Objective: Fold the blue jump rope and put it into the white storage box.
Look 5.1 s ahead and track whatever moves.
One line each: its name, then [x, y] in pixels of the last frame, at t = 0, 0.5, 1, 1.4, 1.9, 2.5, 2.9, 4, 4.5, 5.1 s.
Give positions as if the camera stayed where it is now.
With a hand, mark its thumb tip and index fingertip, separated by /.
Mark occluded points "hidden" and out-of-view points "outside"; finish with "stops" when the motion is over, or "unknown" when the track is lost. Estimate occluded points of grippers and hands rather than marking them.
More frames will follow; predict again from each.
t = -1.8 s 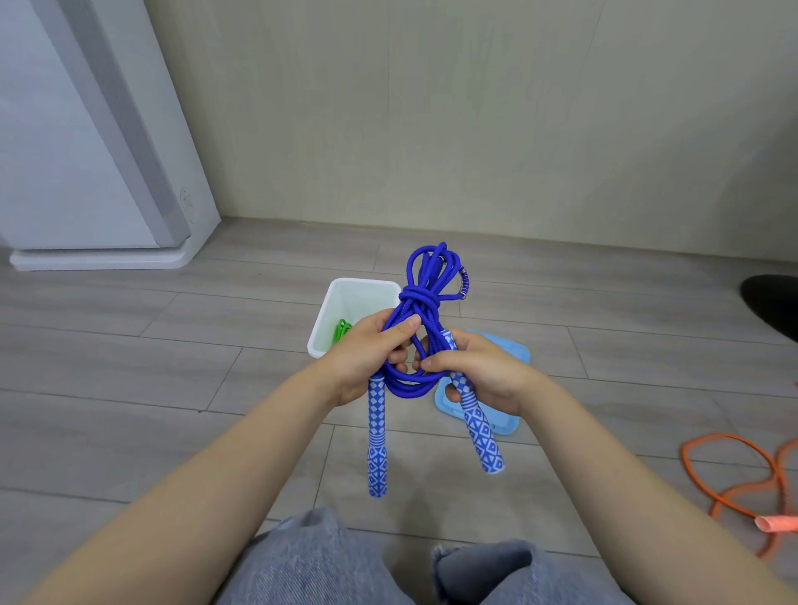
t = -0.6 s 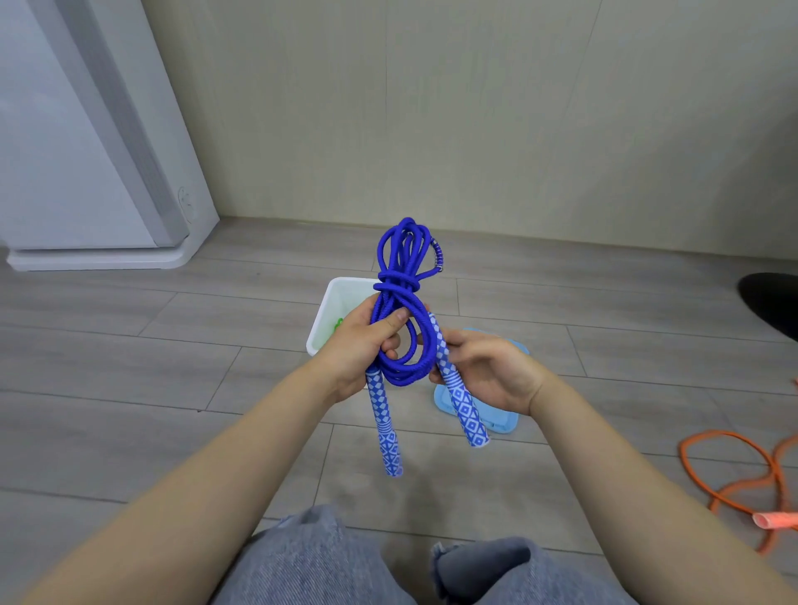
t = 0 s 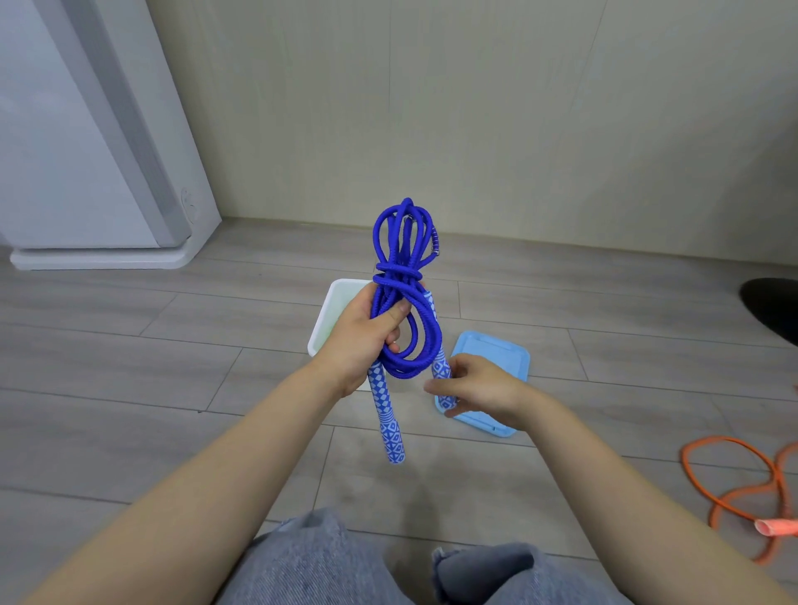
blue jump rope: [404, 297] [375, 284] [388, 284] [385, 287] [386, 294] [380, 300] [370, 297] [353, 308] [351, 315] [360, 327]
left hand: [407, 302]/[412, 292] [379, 283]/[379, 278] [393, 293]/[395, 276] [395, 296]/[397, 278] [391, 301]/[393, 290] [385, 302]/[385, 300] [380, 302]/[368, 299] [364, 321]/[339, 288] [343, 283]/[368, 301] [363, 300]/[375, 306]
right hand: [424, 386]/[434, 384] [428, 356]/[421, 352] [399, 319]/[403, 341] [401, 341]/[407, 340] [401, 351]/[395, 351] [408, 363]/[394, 348] [410, 342]/[419, 348] [415, 386]/[411, 381] [409, 364]/[407, 369] [420, 354]/[456, 381]

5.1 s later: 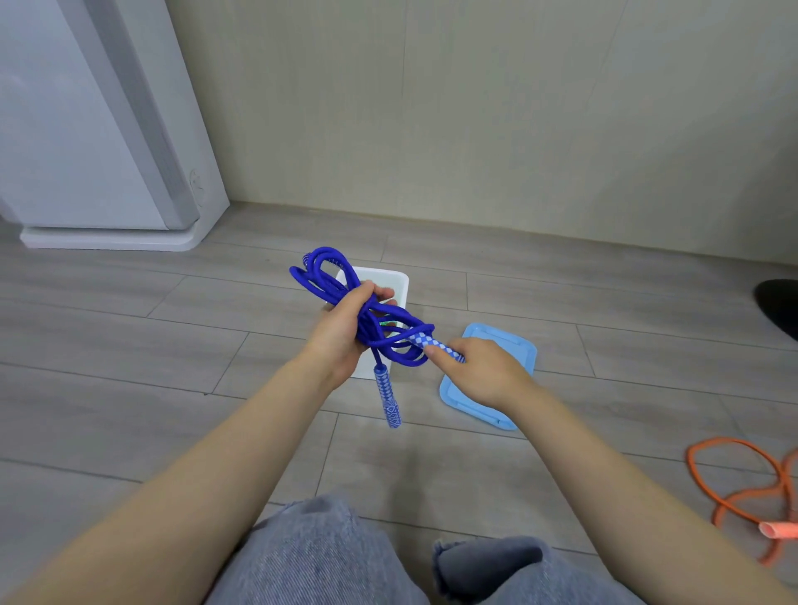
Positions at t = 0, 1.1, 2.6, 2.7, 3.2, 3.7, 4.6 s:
blue jump rope: [369, 314] [360, 335] [373, 321] [378, 311] [378, 290] [357, 307] [362, 324]
left hand: [373, 287]/[386, 294] [363, 301]/[378, 325] [371, 296]/[375, 305] [376, 285]/[380, 296] [366, 267]/[374, 275] [301, 278]/[336, 285] [359, 337]/[363, 341]
right hand: [429, 344]/[465, 372] [424, 344]/[449, 381] [463, 351]/[464, 383] [461, 342]/[459, 371] [401, 345]/[408, 340] [405, 328]/[404, 331] [374, 326]/[372, 327]

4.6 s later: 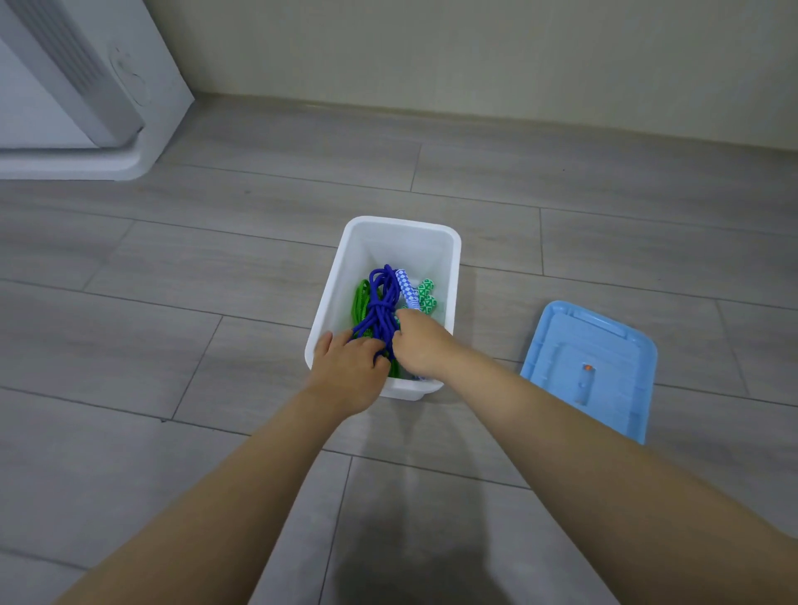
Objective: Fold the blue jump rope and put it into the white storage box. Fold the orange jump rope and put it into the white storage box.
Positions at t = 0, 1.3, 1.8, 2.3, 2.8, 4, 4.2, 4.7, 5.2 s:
blue jump rope: [383, 312] [406, 320] stops
orange jump rope: outside outside outside outside outside [630, 322] [635, 344] [654, 372] [612, 342]
left hand: [378, 354]/[385, 352] outside/[759, 360] outside outside [730, 485]/[741, 441] [614, 353]/[662, 347] [635, 388]/[679, 373] [585, 347]/[609, 321] [580, 356]/[598, 351]
right hand: [401, 336]/[398, 341] [768, 431]/[766, 393] outside outside outside [626, 423]/[648, 357] [684, 414]/[717, 353] [692, 431]/[690, 426] [669, 377]/[653, 343]

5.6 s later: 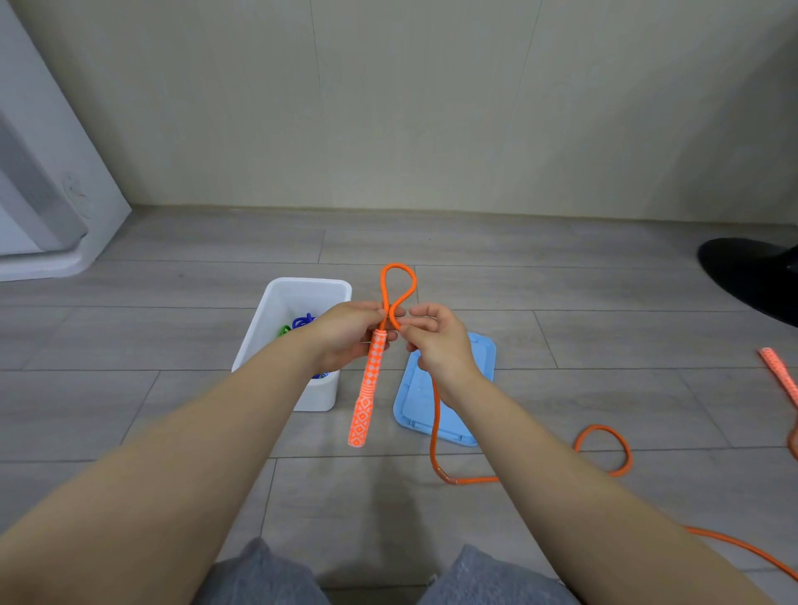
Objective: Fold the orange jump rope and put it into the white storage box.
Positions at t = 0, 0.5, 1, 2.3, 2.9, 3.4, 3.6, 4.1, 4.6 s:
orange jump rope: [397, 322] [389, 333] [338, 387] [387, 362] [391, 364] [372, 335] [366, 321] [304, 312] [336, 293]
left hand: [385, 315]/[406, 317] [369, 297]/[383, 306] [296, 309]/[310, 307] [381, 357]/[378, 372] [415, 379]/[404, 375] [383, 323]/[386, 335] [379, 303]/[383, 310] [302, 283]/[307, 288] [328, 254]/[337, 260]
right hand: [404, 326]/[412, 313] [399, 331]/[405, 345] [453, 380]/[453, 394] [434, 327]/[429, 335] [422, 307]/[416, 306] [432, 362]/[428, 347] [414, 407]/[397, 382] [438, 448]/[429, 434] [392, 432]/[393, 439]

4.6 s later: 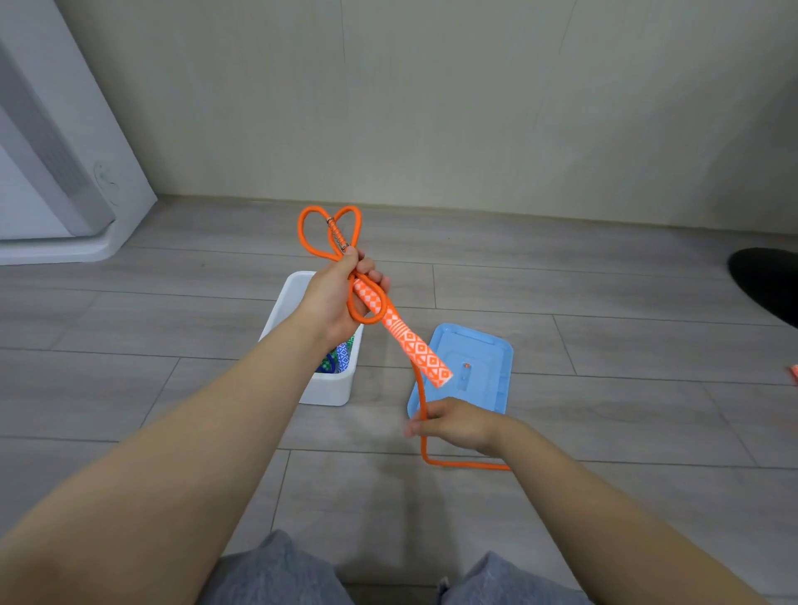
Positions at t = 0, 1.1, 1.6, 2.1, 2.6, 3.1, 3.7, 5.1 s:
orange jump rope: [359, 289] [401, 376] [399, 354] [408, 354] [396, 334] [343, 316] [399, 350] [386, 334]
left hand: [353, 250]/[361, 256] [425, 372]/[404, 381] [420, 363]/[402, 366] [434, 375]/[419, 360] [407, 328]/[414, 341] [346, 288]/[351, 298] [415, 337]/[423, 339] [401, 314]/[400, 336]
right hand: [409, 431]/[409, 439] [433, 321]/[424, 328] [433, 317]/[431, 319] [442, 309]/[440, 300] [468, 331]/[461, 333] [437, 436]/[434, 446] [436, 338]/[423, 363] [422, 348]/[414, 345]

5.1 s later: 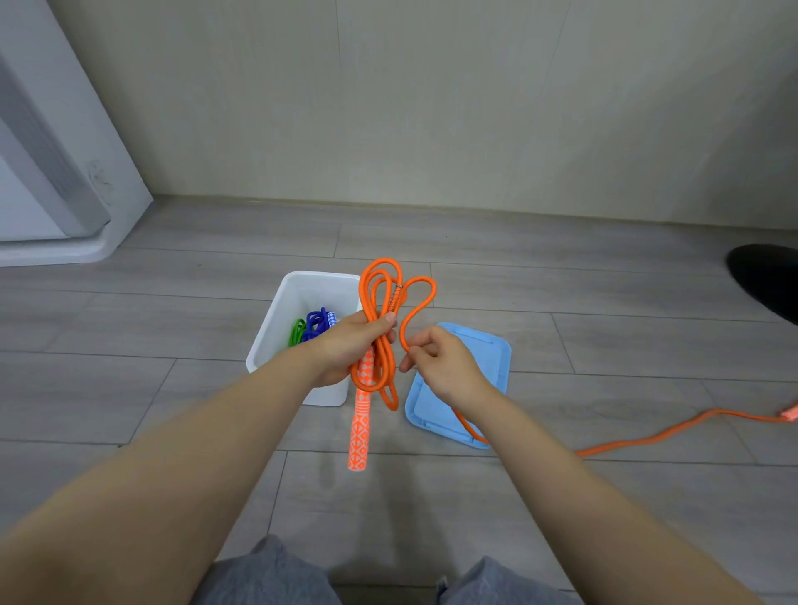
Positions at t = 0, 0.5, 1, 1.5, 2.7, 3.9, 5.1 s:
orange jump rope: [382, 334] [379, 334] [330, 316] [388, 357] [366, 347] [349, 324] [391, 372]
left hand: [396, 314]/[395, 336] [392, 327]/[394, 335] [335, 301]/[341, 303] [407, 345]/[414, 353] [379, 323]/[380, 342] [364, 302]/[364, 311] [400, 370]/[416, 367]
right hand: [417, 348]/[410, 345] [394, 358]/[404, 360] [450, 370]/[441, 379] [416, 342]/[408, 358] [426, 345]/[408, 346] [446, 373]/[439, 385] [405, 370]/[402, 349]

